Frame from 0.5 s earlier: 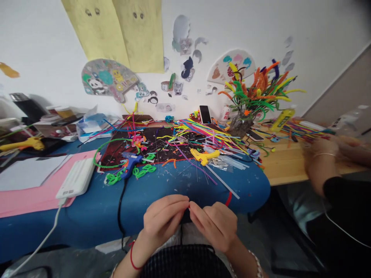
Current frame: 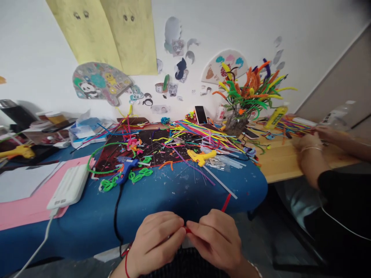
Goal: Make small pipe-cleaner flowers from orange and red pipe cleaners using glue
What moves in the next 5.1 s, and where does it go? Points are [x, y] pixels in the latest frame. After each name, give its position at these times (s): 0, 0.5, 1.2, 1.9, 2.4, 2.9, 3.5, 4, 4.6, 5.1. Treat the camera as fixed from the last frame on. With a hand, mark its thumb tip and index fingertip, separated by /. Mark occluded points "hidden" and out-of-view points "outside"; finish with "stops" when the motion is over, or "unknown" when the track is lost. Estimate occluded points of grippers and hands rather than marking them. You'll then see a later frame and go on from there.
red pipe cleaner: [225, 205] [191, 212] [177, 185] [183, 182] [182, 180] [180, 178] [161, 151] [162, 155] [162, 152] [187, 154]
left hand: [178, 237]/[187, 240] [178, 212]/[180, 205] [175, 185]/[177, 184] [178, 178]/[179, 182] [182, 182]/[182, 181] [182, 179]/[182, 186] [168, 174]/[170, 177] [168, 175]/[172, 180] [171, 175]/[173, 179] [173, 176]/[175, 178]
right hand: [190, 231]/[188, 228] [187, 209]/[184, 208] [179, 186]/[174, 190] [184, 184]/[180, 180] [186, 183]/[183, 181] [185, 173]/[182, 174] [178, 163]/[173, 161] [174, 174]/[168, 173] [175, 174]/[171, 174] [173, 176]/[176, 181]

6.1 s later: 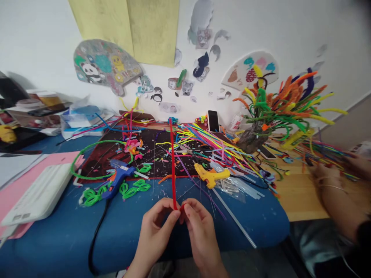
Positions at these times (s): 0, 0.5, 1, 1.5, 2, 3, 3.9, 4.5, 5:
red pipe cleaner: [173, 166] [190, 165] [190, 166] [204, 184] [202, 181] [205, 197] [225, 214] [190, 177] [184, 168]
left hand: [178, 210]/[179, 213] [178, 209]/[179, 212] [177, 208]/[180, 211] [181, 211]/[183, 215] [181, 206]/[182, 210] [186, 217]/[187, 223] [182, 208]/[182, 215] [180, 201]/[177, 210] [180, 204]/[178, 215]
right hand: [186, 204]/[183, 207] [187, 205]/[184, 209] [185, 205]/[182, 208] [188, 211]/[184, 217] [186, 205]/[184, 211] [189, 218]/[188, 226] [186, 216]/[184, 220] [185, 212]/[186, 209] [187, 211]/[184, 206]

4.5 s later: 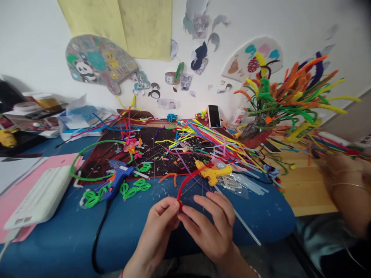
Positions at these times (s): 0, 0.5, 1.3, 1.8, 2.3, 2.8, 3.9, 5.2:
red pipe cleaner: [190, 176] [183, 167] [217, 163] [177, 148] [183, 158] [193, 148] [189, 150] [187, 151]
yellow hot glue gun: [212, 172] [212, 172] [212, 172] [219, 171] [202, 174] stops
left hand: [179, 201]/[178, 210] [180, 204]/[179, 215] [176, 197]/[177, 198] [169, 179]/[168, 179] [175, 184]/[173, 186] [174, 183]/[171, 186] [173, 185]/[171, 187] [171, 185]/[170, 186]
right hand: [185, 212]/[186, 209] [187, 211]/[184, 206] [215, 191]/[203, 181] [217, 175]/[216, 169] [197, 183]/[198, 176] [195, 184]/[200, 184] [195, 182]/[202, 183] [197, 181]/[204, 184]

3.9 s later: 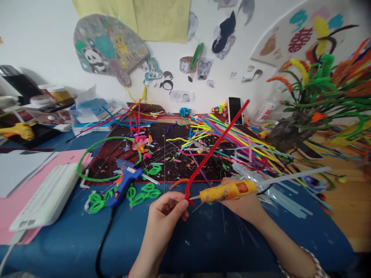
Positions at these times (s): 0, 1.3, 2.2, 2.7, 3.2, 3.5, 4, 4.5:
red pipe cleaner: [210, 154] [207, 156] [185, 158] [186, 154] [188, 158] [193, 162] [192, 200] [195, 201]
yellow hot glue gun: [228, 192] [227, 193] [329, 186] [370, 190] [353, 176] [370, 174] outside outside
left hand: [188, 199]/[186, 200] [186, 199]/[184, 200] [178, 196]/[175, 193] [180, 197]/[176, 192] [182, 200]/[177, 196] [184, 202]/[181, 200] [193, 208]/[189, 207] [188, 201]/[185, 200]
right hand: [215, 195]/[225, 198] [217, 194]/[227, 199] [278, 179]/[283, 182] [355, 172]/[347, 183] [365, 162]/[355, 162] [334, 167]/[331, 176] [200, 199]/[194, 199] [203, 204]/[196, 200]

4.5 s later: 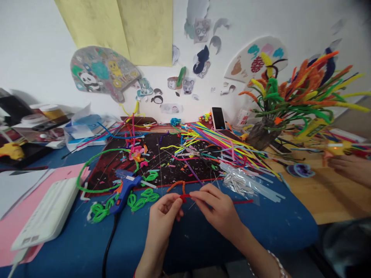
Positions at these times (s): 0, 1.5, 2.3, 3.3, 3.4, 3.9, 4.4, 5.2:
red pipe cleaner: [190, 196] [196, 207] [199, 210] [202, 214] [201, 214] [201, 212] [198, 211] [238, 211]
left hand: [184, 197]/[181, 198] [178, 197]/[177, 197] [181, 199]/[179, 199] [184, 205]/[183, 204] [183, 205]/[182, 203] [182, 204]/[180, 205] [182, 205]/[181, 206] [178, 204]/[179, 203]
right hand: [196, 197]/[190, 195] [188, 207]/[183, 205] [186, 205]/[185, 208] [193, 212]/[191, 211] [192, 212]/[190, 211] [188, 211]/[188, 214] [185, 209]/[185, 212] [209, 227]/[200, 223]

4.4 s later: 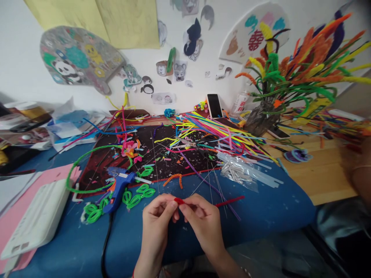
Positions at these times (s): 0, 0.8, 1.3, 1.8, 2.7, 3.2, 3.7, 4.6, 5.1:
red pipe cleaner: [194, 205] [236, 203] [243, 209] [237, 205] [228, 200] [226, 200] stops
left hand: [177, 201]/[176, 201] [173, 200]/[175, 198] [176, 201]/[178, 201] [179, 201]/[182, 202] [171, 204]/[169, 196] [165, 223]/[170, 219] [176, 223]/[177, 215] [175, 224]/[178, 221] [176, 225]/[180, 223]
right hand: [181, 204]/[180, 207] [206, 221]/[196, 218] [207, 230]/[198, 238] unknown

